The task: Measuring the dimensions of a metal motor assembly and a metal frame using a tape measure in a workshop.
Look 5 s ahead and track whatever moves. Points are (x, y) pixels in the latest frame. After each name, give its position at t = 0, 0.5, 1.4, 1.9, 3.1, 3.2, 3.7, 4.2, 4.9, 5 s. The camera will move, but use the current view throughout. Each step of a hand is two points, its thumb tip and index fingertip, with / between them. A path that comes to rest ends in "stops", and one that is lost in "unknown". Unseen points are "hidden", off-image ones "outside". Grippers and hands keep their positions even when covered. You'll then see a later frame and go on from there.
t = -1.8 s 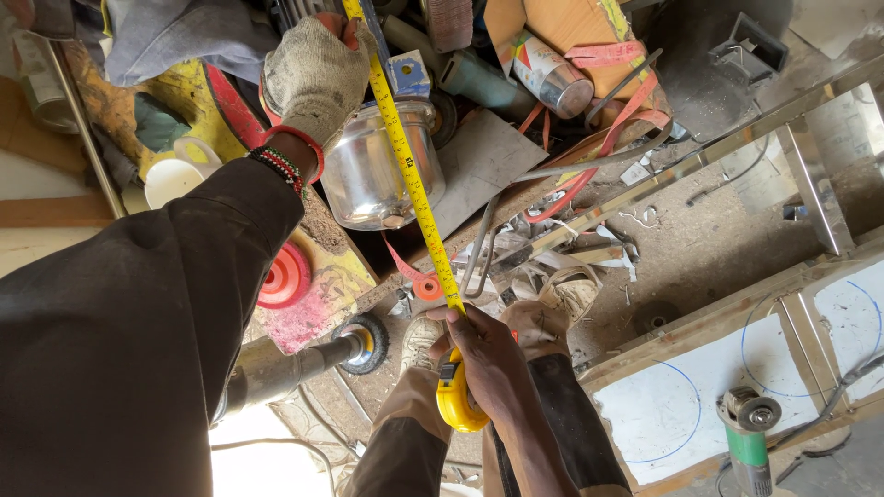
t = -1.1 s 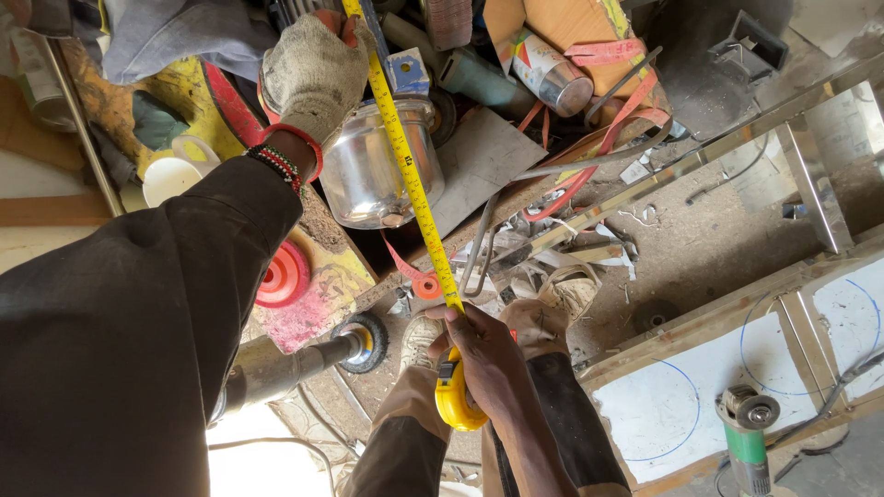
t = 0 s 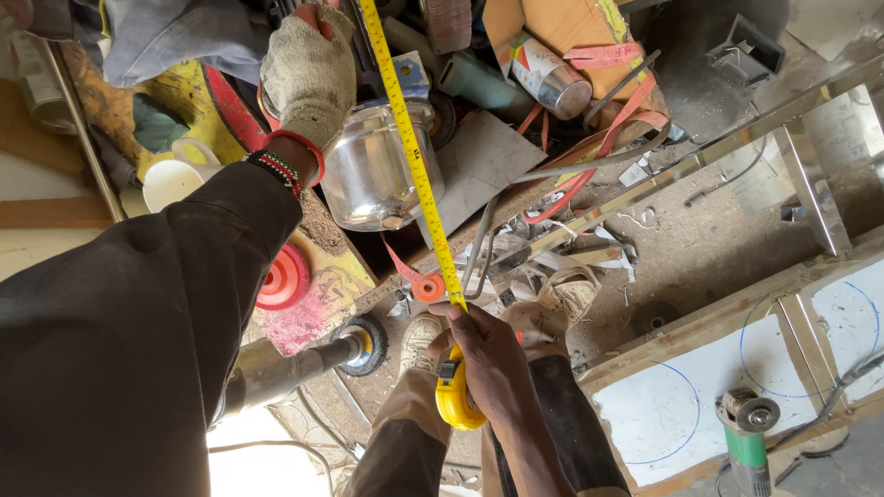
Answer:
yellow tape measure: (457, 395) (458, 397) (472, 392) (482, 389) (474, 391) stops
left hand: (321, 14)/(331, 36) (320, 4)/(319, 20) outside/(355, 44) (366, 12)/(358, 41) (355, 17)/(354, 39) (354, 15)/(354, 41) (359, 9)/(347, 46) (357, 13)/(348, 47) (355, 11)/(345, 49) (356, 12)/(352, 46)

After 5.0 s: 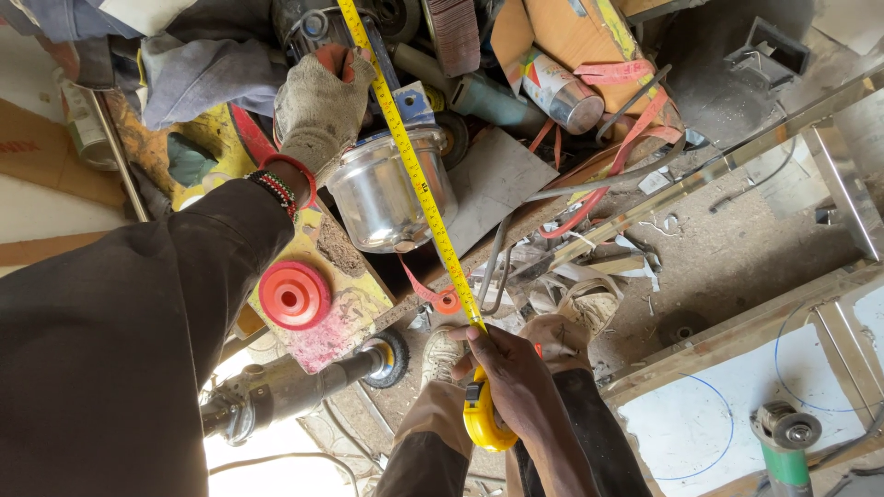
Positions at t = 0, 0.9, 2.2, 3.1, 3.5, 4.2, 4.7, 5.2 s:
left hand: (363, 52)/(360, 83) (361, 51)/(356, 84) (338, 29)/(343, 58) (353, 38)/(350, 55) stops

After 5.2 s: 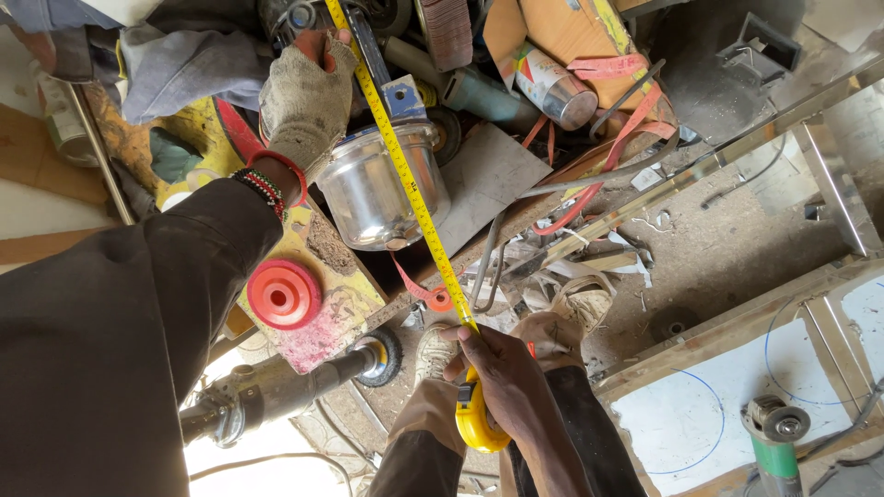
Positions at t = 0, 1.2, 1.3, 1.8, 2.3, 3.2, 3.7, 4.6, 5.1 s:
yellow tape measure: (478, 417) (477, 417) (477, 418) (476, 417) (476, 417) (475, 417) (470, 418) (457, 420) (458, 416)
left hand: (343, 33)/(341, 45) (343, 35)/(340, 45) (343, 35)/(343, 47) (343, 34)/(342, 50) (341, 34)/(341, 46) (343, 34)/(341, 47) (361, 49)/(339, 17) (359, 68)/(352, 23) (341, 44)/(352, 37)
right hand: (464, 329)/(439, 336) (463, 330)/(438, 334) (464, 327)/(440, 336) (464, 329)/(439, 335) (463, 329)/(439, 334) (461, 329)/(437, 338) (455, 332)/(433, 340) (445, 337)/(421, 344) (440, 334)/(427, 345)

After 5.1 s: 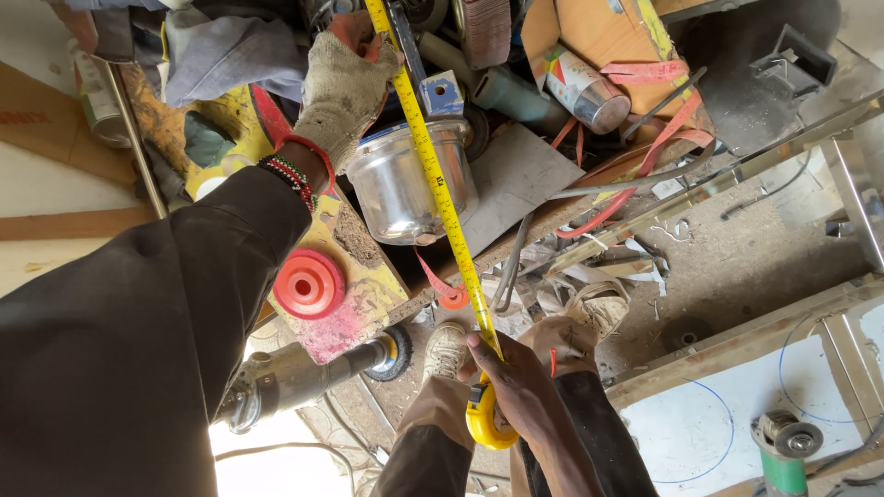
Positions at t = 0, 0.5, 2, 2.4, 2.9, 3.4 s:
yellow tape measure: (488, 416) (490, 409) (477, 387) (484, 372) (560, 372) (512, 443)
left hand: (386, 39)/(396, 33) (386, 36)/(393, 18) (390, 32)/(382, 43) (383, 34)/(389, 42) (531, 206)/(534, 151) (645, 363)/(656, 352)
right hand: (475, 334)/(456, 343) (481, 330)/(460, 345) (473, 310)/(448, 326) (504, 301)/(467, 319) (632, 339)/(581, 324) (558, 407)/(544, 404)

